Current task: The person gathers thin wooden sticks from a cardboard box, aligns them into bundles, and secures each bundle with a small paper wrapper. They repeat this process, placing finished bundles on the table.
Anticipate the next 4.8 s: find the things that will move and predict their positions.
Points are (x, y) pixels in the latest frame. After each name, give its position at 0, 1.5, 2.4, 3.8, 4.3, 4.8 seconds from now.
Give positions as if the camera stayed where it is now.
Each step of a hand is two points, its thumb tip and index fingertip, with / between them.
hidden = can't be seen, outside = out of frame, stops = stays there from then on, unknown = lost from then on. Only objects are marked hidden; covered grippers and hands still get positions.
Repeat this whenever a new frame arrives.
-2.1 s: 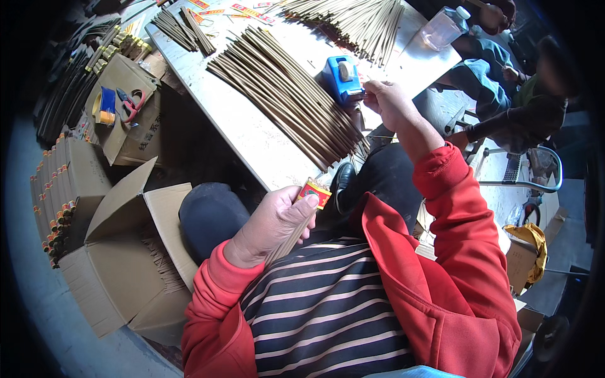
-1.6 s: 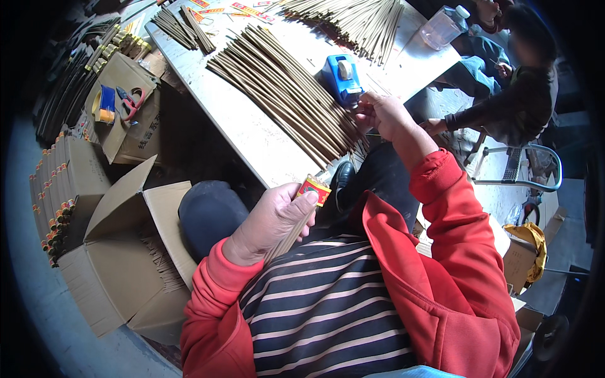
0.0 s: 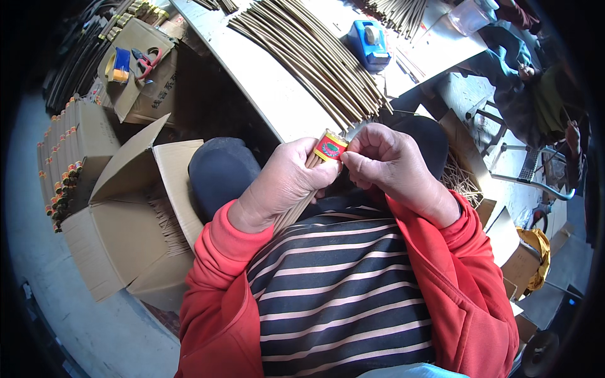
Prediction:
stick bundle with red and yellow paper wrappers: (304, 194) (302, 200) (311, 209) (223, 26) (454, 71) (511, 278)
left hand: (341, 163)/(340, 161) (329, 173)/(349, 181) (354, 193)/(361, 192) outside unknown
right hand: (345, 156)/(350, 156) (352, 173)/(345, 142) (363, 188)/(350, 158) (364, 142)/(368, 107) (446, 183)/(467, 155) (505, 274)/(505, 276)

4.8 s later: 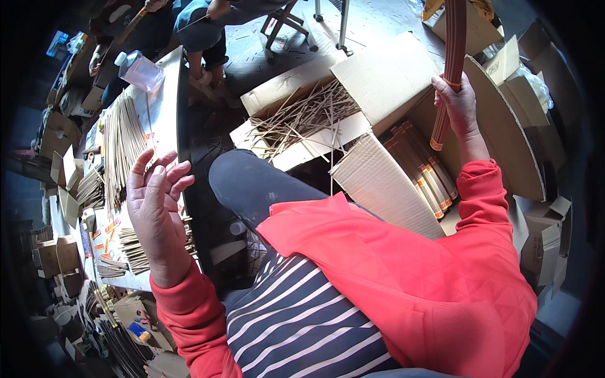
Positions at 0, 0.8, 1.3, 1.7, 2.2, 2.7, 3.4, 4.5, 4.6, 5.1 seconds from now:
stick bundle with red and yellow paper wrappers: (454, 61) (406, 173) (384, 198) (390, 181) hidden hidden hidden hidden hidden hidden
bunch of loose thin wooden sticks: hidden hidden hidden hidden hidden hidden (274, 334) (279, 322) stops
left hand: (157, 167)/(153, 150) (153, 179)/(147, 171) (154, 174)/(149, 167) (155, 201)/(151, 197) (153, 264)/(152, 258) (182, 341)/(181, 339) (277, 337)/(269, 332) (275, 316)/(273, 314) (276, 316)/(274, 314) (281, 314)/(280, 313)
right hand: (432, 82)/(438, 80) (406, 187)/(413, 178) (393, 206)/(396, 200) (392, 208)/(394, 206) (411, 170)/(412, 170) (357, 44)/(354, 40) (211, 163)/(210, 157) (206, 198)/(206, 192) (207, 199)/(207, 193) (212, 200)/(212, 194)

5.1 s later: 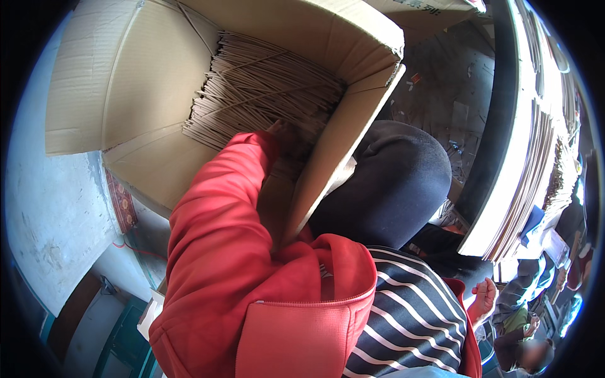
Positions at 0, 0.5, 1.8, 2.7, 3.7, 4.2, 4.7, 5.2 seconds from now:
bunch of loose thin wooden sticks: (282, 134) (281, 135) (224, 91) hidden hidden outside (530, 335) (544, 293)
left hand: (292, 144)/(292, 140) (286, 147)/(287, 144) (228, 66)/(222, 51) unknown
right hand: (484, 284)/(485, 278) (479, 282)/(480, 277) (472, 278)/(474, 273) (486, 239)/(474, 213) unknown

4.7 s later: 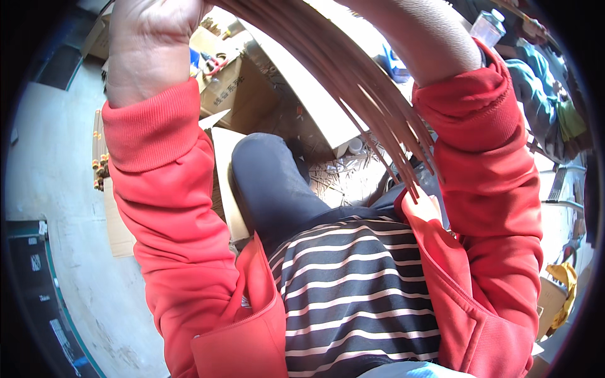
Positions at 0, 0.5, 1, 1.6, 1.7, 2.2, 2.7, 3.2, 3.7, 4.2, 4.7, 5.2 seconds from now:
bunch of loose thin wooden sticks: (331, 59) (339, 48) (486, 80) (517, 132) (522, 136) (512, 167) (506, 167) (517, 165) (494, 123) (497, 138) (494, 132) (490, 129)
left hand: outside outside outside (500, 26)/(497, 35) (510, 83)/(496, 76) (517, 144)/(518, 135) (511, 123)/(511, 121) (523, 141)/(514, 132) (493, 98)/(491, 87) (491, 101)/(503, 98) (485, 95)/(500, 95) (486, 83)/(491, 85)
right hand: outside outside (494, 132)/(471, 105) (508, 189)/(506, 165) (509, 189)/(510, 169) (501, 207)/(499, 191) (493, 213)/(493, 195) (504, 201)/(508, 185) (510, 178)/(500, 169) (513, 183)/(505, 170) (511, 182)/(501, 164) (506, 177)/(497, 155)

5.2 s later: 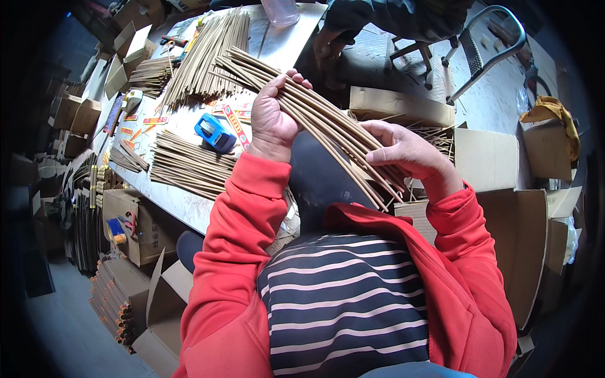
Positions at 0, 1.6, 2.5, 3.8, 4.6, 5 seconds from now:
bunch of loose thin wooden sticks: (317, 121) (116, 199) (116, 204) (127, 241) (133, 246) (154, 238)
left hand: (281, 77)/(289, 72) (110, 203)/(98, 195) (93, 212)/(87, 208) (50, 234)/(49, 229) (49, 246)/(51, 244) (89, 218)/(96, 210)
right hand: (367, 154)/(349, 131) (159, 216)/(158, 203) (161, 223)/(154, 205) (175, 203)/(177, 207) (183, 196)/(188, 204) (198, 262)/(193, 255)

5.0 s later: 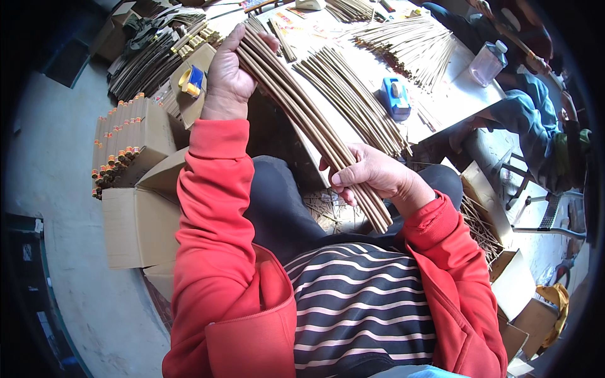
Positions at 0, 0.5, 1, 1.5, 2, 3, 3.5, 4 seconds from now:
bunch of loose thin wooden sticks: (307, 118) (329, 151) (335, 157) (335, 157) (334, 156) (327, 156) stops
left hand: (241, 29)/(256, 32) (325, 139)/(333, 130) (316, 146)/(330, 137) (321, 152)/(331, 144) (314, 151)/(326, 140) (308, 147)/(325, 137) (304, 139)/(321, 129) (304, 138)/(324, 128)
right hand: (332, 181)/(324, 170) (342, 163)/(335, 159) (359, 160)/(350, 165) (360, 159)/(350, 163) (359, 161)/(348, 161) (345, 171)/(341, 161) (348, 172)/(343, 160) (344, 175)/(340, 164)

